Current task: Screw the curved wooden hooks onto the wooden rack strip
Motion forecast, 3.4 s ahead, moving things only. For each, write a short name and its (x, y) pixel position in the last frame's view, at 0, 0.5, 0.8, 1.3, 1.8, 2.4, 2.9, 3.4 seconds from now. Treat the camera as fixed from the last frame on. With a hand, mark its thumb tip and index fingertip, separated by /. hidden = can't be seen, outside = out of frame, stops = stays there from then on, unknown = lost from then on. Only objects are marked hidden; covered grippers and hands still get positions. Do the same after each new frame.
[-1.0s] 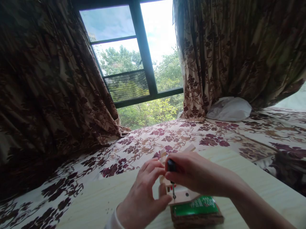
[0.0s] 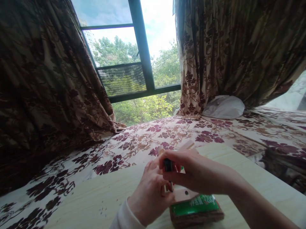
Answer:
right hand: (168, 176)/(163, 174) (167, 171)/(159, 161) (167, 177)/(156, 169) (164, 170)/(160, 167) (163, 172)/(159, 171) (160, 169)/(163, 171) (160, 167)/(167, 170) (161, 169)/(162, 171)

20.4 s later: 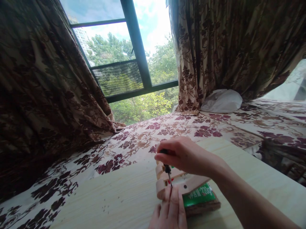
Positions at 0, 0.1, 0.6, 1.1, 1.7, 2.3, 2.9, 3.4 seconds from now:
black-handled screwdriver: (167, 166) (166, 170) (166, 168) (163, 170) (166, 165) (183, 173) (184, 179) (185, 181)
right hand: (157, 159)/(160, 162) (156, 163)/(158, 166) (156, 158)/(157, 160) (159, 170)/(162, 169) (162, 163)/(168, 162) (185, 174)/(188, 178) (187, 180)/(193, 186) (189, 184)/(195, 186)

